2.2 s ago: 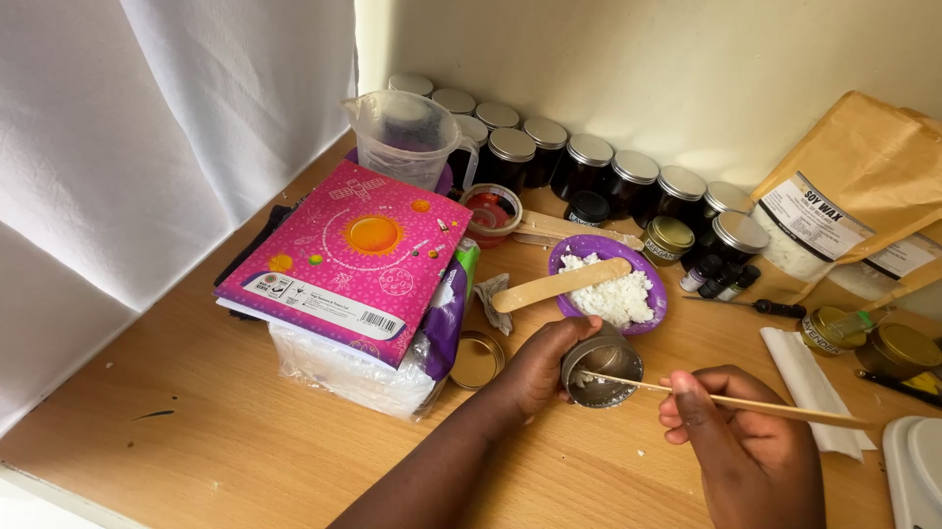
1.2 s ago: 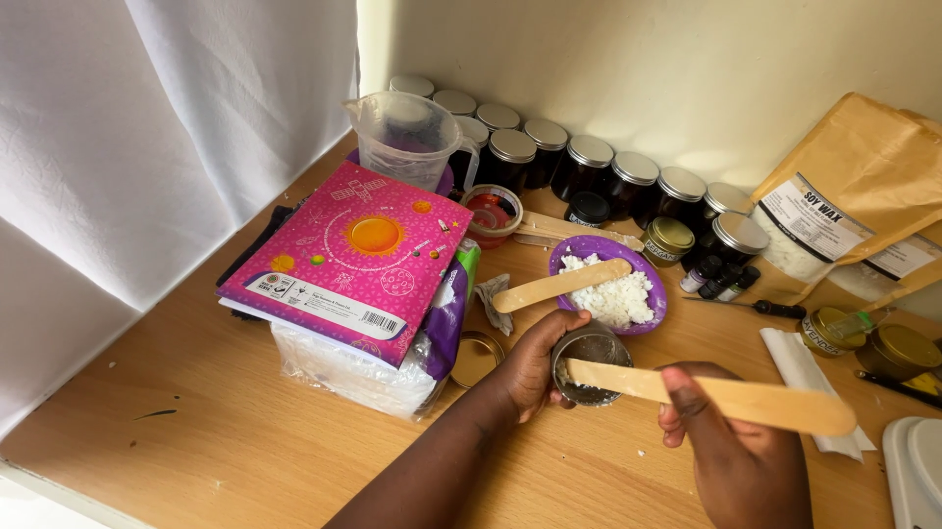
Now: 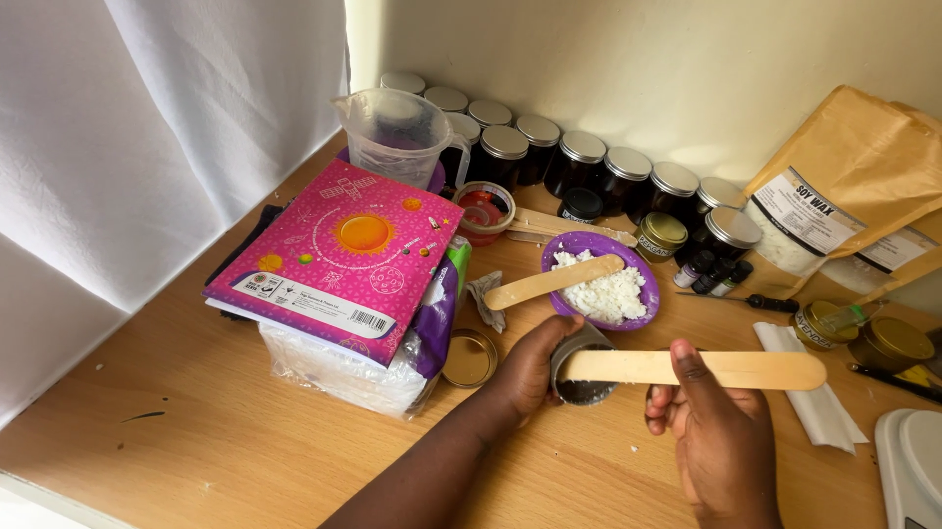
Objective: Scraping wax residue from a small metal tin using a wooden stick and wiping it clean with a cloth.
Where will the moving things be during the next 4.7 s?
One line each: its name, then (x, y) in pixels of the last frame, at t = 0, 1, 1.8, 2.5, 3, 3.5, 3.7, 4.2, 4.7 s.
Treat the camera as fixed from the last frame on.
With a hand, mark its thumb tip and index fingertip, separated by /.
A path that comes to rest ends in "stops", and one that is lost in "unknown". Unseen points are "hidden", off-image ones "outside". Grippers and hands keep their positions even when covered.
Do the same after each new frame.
small metal tin: (583, 367) (577, 361) (568, 362) (557, 323) (561, 321) (598, 321) (615, 390) (606, 389) (603, 389)
flat wooden stick: (693, 369) (741, 396) (665, 390) (723, 362) (731, 369) (812, 368) (791, 361) (723, 338) (692, 339)
left hand: (574, 315)/(589, 336) (577, 308)/(593, 342) (564, 312)/(572, 344) (526, 279)/(546, 298) (546, 284)/(537, 317) (589, 310)/(583, 303) (617, 428)/(607, 346) (595, 429)/(605, 350) (512, 265)/(527, 281)
right hand: (682, 346)/(666, 376) (705, 364)/(688, 391) (636, 367)/(622, 407) (748, 349)/(749, 362) (736, 345)/(717, 416) (841, 357)/(815, 388) (809, 342)/(782, 324) (747, 343)/(698, 330) (701, 355)/(691, 327)

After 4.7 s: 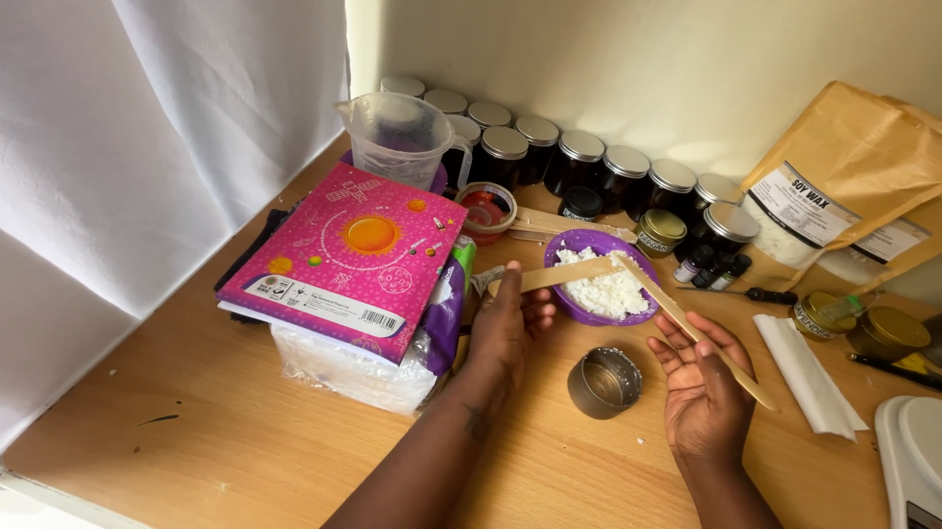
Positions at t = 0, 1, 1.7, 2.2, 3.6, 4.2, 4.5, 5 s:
flat wooden stick: (692, 331) (689, 335) (702, 323) (688, 332) (667, 339) (693, 326) (671, 332) (676, 329)
flat wooden stick: (555, 275) (573, 286) (562, 274) (574, 282) (569, 274) (560, 280) (580, 294) (570, 274)
left hand: (513, 262)/(528, 278) (526, 275)/(560, 301) (512, 270)/(530, 303) (521, 272)/(554, 277) (503, 268)/(524, 315) (503, 277)/(523, 328) (527, 286)/(535, 347) (502, 268)/(526, 321)
right hand: (701, 346)/(690, 319) (690, 339)/(679, 324) (696, 333)/(704, 297) (681, 340)/(669, 331) (679, 356)/(662, 333) (711, 330)/(689, 318) (683, 332)/(658, 318) (693, 334)/(671, 317)

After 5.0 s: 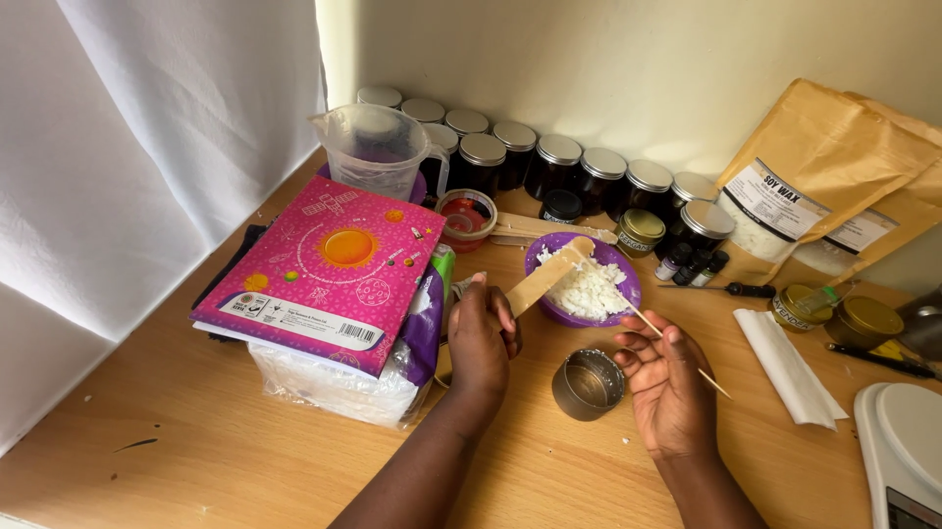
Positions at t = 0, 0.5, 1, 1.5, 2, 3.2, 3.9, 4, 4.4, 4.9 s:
flat wooden stick: (653, 328) (648, 323) (662, 325) (662, 325) (653, 326) (663, 327) (655, 326) (663, 321) (658, 328) (683, 307)
flat wooden stick: (542, 279) (542, 272) (560, 261) (548, 253) (551, 273) (578, 301) stops
left hand: (480, 275)/(505, 327) (472, 273)/(502, 326) (531, 304)/(539, 266) (529, 320)/(547, 264) (517, 333)/(551, 317) (529, 324)/(548, 347) (528, 317)/(550, 344) (529, 320)/(552, 347) (527, 316)/(543, 342) (533, 322)/(551, 349)
right hand: (670, 332)/(648, 316) (674, 334)/(651, 319) (689, 336)/(664, 319) (689, 336)/(664, 320) (667, 341)/(659, 328) (685, 325)/(664, 324) (671, 324)/(653, 327) (680, 318)/(662, 320) (684, 324)/(665, 330) (706, 306)/(685, 304)

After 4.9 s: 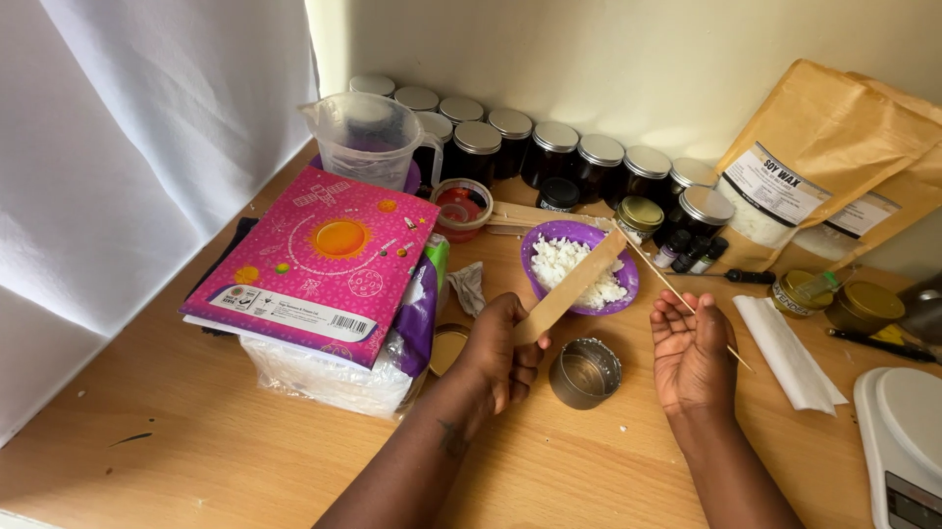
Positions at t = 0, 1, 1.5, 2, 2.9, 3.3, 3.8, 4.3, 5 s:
flat wooden stick: (681, 297) (642, 338) (661, 327) (690, 312) (655, 315) (651, 317) (658, 327) (671, 328) (673, 310)
flat wooden stick: (571, 287) (535, 245) (584, 272) (580, 277) (600, 303) (582, 293) (560, 278) (567, 289) (582, 295)
left hand: (529, 315)/(547, 342) (519, 305)/(514, 330) (551, 318)/(535, 343) (540, 323)/(539, 346) (570, 321)/(546, 350) (554, 316)/(527, 341) (535, 303)/(508, 334) (544, 312)/(523, 343) (549, 321)/(544, 338)
right hand: (705, 296)/(684, 295) (688, 332)/(657, 346) (697, 321)/(670, 331) (734, 312)/(699, 313) (656, 323)/(655, 312) (655, 321)/(655, 315) (658, 327)/(654, 325) (722, 314)/(680, 327) (689, 305)/(676, 299)

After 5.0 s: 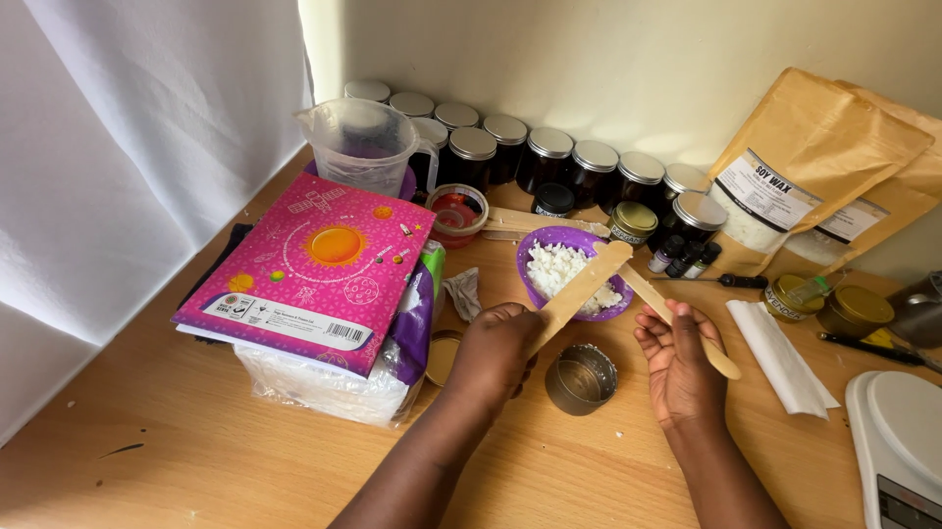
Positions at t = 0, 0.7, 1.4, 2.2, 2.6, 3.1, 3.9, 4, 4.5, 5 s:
flat wooden stick: (667, 310) (654, 324) (664, 304) (639, 316) (638, 308) (662, 308) (613, 284) (616, 285) (602, 280) (570, 260)
flat wooden stick: (577, 295) (566, 291) (586, 305) (531, 266) (548, 267) (518, 274) (542, 283) (543, 283) (526, 269) (497, 249)
purple bowl of wax flakes: (574, 273) (574, 273) (574, 273) (574, 273) (574, 273) (574, 273) (574, 273) (574, 273) (565, 266) (536, 251)
left hand: (544, 322)/(539, 338) (533, 314)/(508, 333) (554, 323)/(537, 352) (505, 302)/(498, 334) (526, 295)/(511, 328) (522, 304)/(511, 326) (526, 293)/(531, 317) (516, 288)/(538, 302) (459, 273)/(511, 291) (461, 308)/(492, 297)
right hand: (682, 306)/(669, 300) (656, 323)/(659, 328) (677, 323)/(674, 311) (644, 335)/(638, 317) (659, 320)/(659, 304) (718, 331)/(723, 322) (679, 316)/(657, 301) (702, 315)/(660, 304) (726, 307)/(636, 286) (705, 291)/(633, 275)

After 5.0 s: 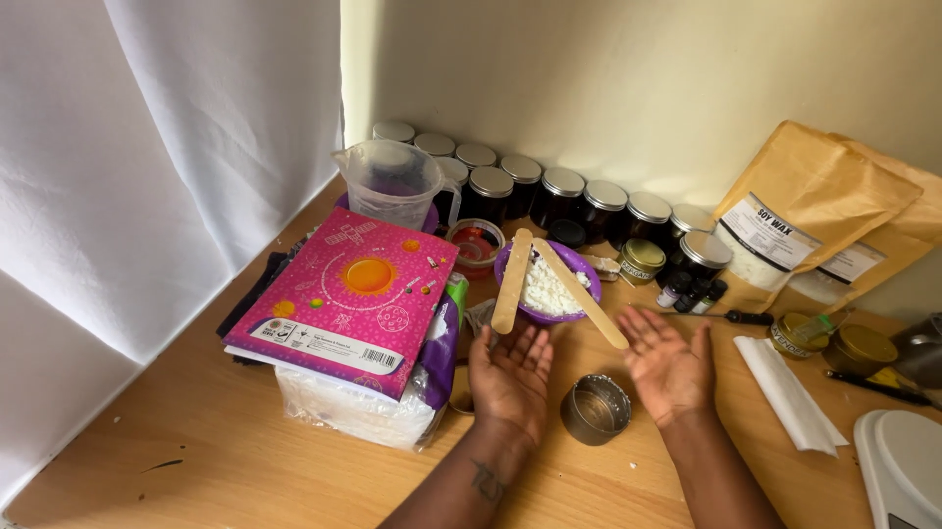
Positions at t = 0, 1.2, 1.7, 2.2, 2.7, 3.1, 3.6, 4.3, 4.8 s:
small metal tin: (596, 408) (640, 391) (604, 410) (617, 398) (610, 394) (571, 377) (548, 367) (538, 372) (538, 372)
gold tin lid: (461, 388) hidden (600, 368) (626, 387) (614, 389) (579, 375) (551, 359) (541, 362) (541, 362)
green utility knife: (815, 326) (815, 326) (815, 326) (815, 326) (815, 326) (815, 326) (819, 322) (771, 316) (714, 346)
left hand: (481, 332)/(508, 322) (560, 401)/(556, 341) (573, 346)/(573, 333) (603, 362)/(599, 368) (610, 379)/(600, 365) (574, 359)/(564, 376) (559, 350)/(546, 358) (584, 359)/(572, 376) (598, 379)/(581, 402)
right hand: (711, 321)/(642, 305) (622, 416)/(694, 366) (589, 431)/(661, 357) (600, 421)/(641, 362) (630, 392)/(621, 375) (679, 386)/(650, 378) (810, 326)/(835, 321) (782, 330)/(792, 322) (773, 315)/(798, 326)

